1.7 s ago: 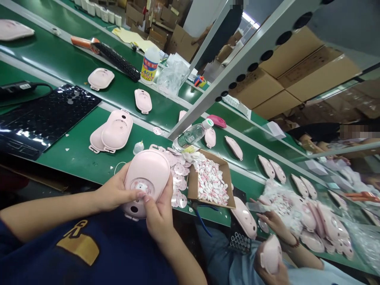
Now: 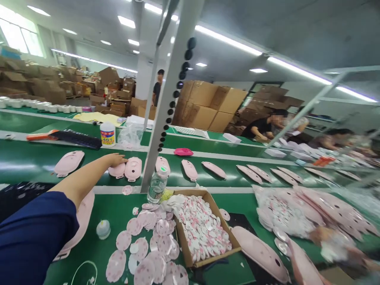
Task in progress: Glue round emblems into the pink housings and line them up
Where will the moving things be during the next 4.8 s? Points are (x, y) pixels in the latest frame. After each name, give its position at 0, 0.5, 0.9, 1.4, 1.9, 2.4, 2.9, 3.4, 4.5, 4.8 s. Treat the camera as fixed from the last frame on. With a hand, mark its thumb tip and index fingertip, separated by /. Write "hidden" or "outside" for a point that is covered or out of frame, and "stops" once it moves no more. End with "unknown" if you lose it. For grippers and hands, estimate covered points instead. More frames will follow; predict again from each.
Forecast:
pink plastic housing: (117, 169) (100, 142) (35, 230) outside outside outside outside outside outside outside
left hand: (127, 159)/(127, 156) (108, 140)/(103, 138) (38, 217)/(45, 205) (42, 277)/(40, 251) outside/(47, 260) outside/(55, 257) outside/(70, 246) outside/(83, 251) outside/(89, 245) outside/(90, 248)

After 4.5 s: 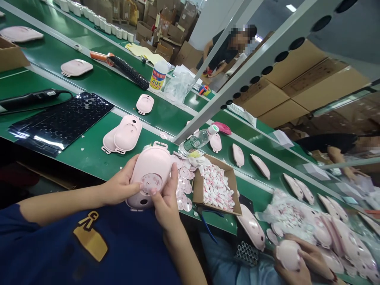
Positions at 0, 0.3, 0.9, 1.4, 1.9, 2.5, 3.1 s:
pink plastic housing: (150, 177) (149, 178) (147, 184) (147, 185) (120, 163) (115, 160) (138, 166)
small clear glue bottle: (148, 149) (148, 149) (148, 149) (148, 149) (148, 149) (160, 157) (159, 216)
round pink patterned disc: (151, 184) (150, 186) (148, 190) (147, 192) (119, 168) (115, 169) hidden
left hand: (145, 183)/(145, 152) (144, 186)/(145, 155) (144, 188)/(146, 157) (146, 187)/(147, 156) (119, 165)/(115, 139) (110, 168)/(106, 141) (126, 184)/(123, 152)
right hand: (154, 187)/(175, 164) (154, 186)/(174, 165) (149, 194)/(173, 172) (147, 198)/(174, 173) (162, 187)/(173, 169) (150, 160)/(155, 150) (158, 224)/(161, 202)

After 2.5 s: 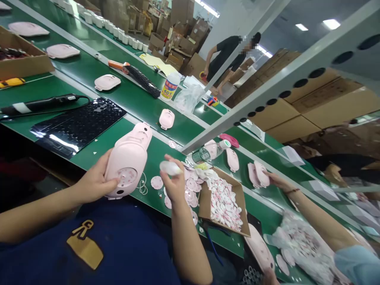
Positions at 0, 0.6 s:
pink plastic housing: (126, 168) (150, 177)
small clear glue bottle: (170, 168) (169, 232)
left hand: (121, 176)/(119, 148) (136, 194)/(137, 162)
right hand: (159, 169)/(164, 160) (168, 240)/(174, 218)

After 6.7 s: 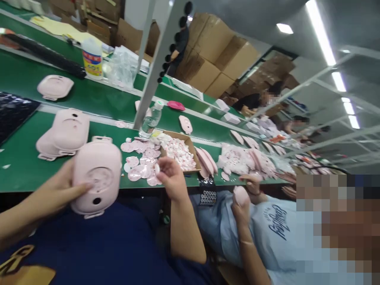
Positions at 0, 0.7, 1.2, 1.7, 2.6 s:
pink plastic housing: hidden (112, 184) (113, 181) (115, 180) (120, 176)
small white bunny emblem: (157, 169) (112, 187) (114, 186) (117, 185) (117, 185)
right hand: (152, 167)/(155, 160) (120, 191)/(115, 185) (120, 188)/(116, 184) (126, 189)/(128, 173) (125, 191)/(141, 164)

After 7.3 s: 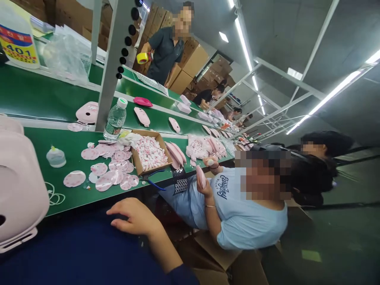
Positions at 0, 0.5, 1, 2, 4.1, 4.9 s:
pink plastic housing: hidden hidden outside (7, 208) (8, 230) (44, 201)
round pink patterned disc: hidden hidden hidden (71, 187) (14, 225) (44, 212)
right hand: (109, 226)/(104, 216) (106, 216)/(105, 209) (95, 210)/(86, 210) (65, 187)/(51, 189) (108, 221)/(105, 195) (63, 211)/(76, 173)

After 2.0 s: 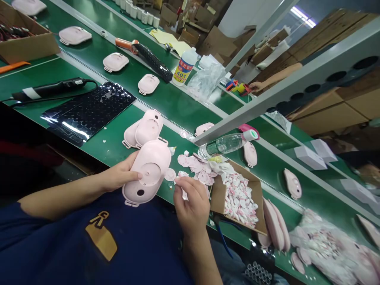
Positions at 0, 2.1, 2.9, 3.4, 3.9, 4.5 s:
pink plastic housing: (147, 172) (150, 193) (163, 183) (125, 153) (147, 159) (152, 172)
small clear glue bottle: (172, 151) hidden hidden (169, 153) (171, 222) (168, 235)
round pink patterned disc: (181, 187) (153, 192) (160, 191) (126, 157) (151, 174) hidden
left hand: (146, 175)/(150, 152) (148, 201)/(155, 161) (157, 190)/(157, 159) (125, 157)/(119, 134) (136, 177)/(135, 146) (138, 186)/(140, 159)
right hand: (177, 183)/(171, 179) (187, 240)/(198, 215) (172, 204)/(184, 175) (165, 157)/(172, 148) (170, 231)/(181, 208) (172, 238)/(180, 213)

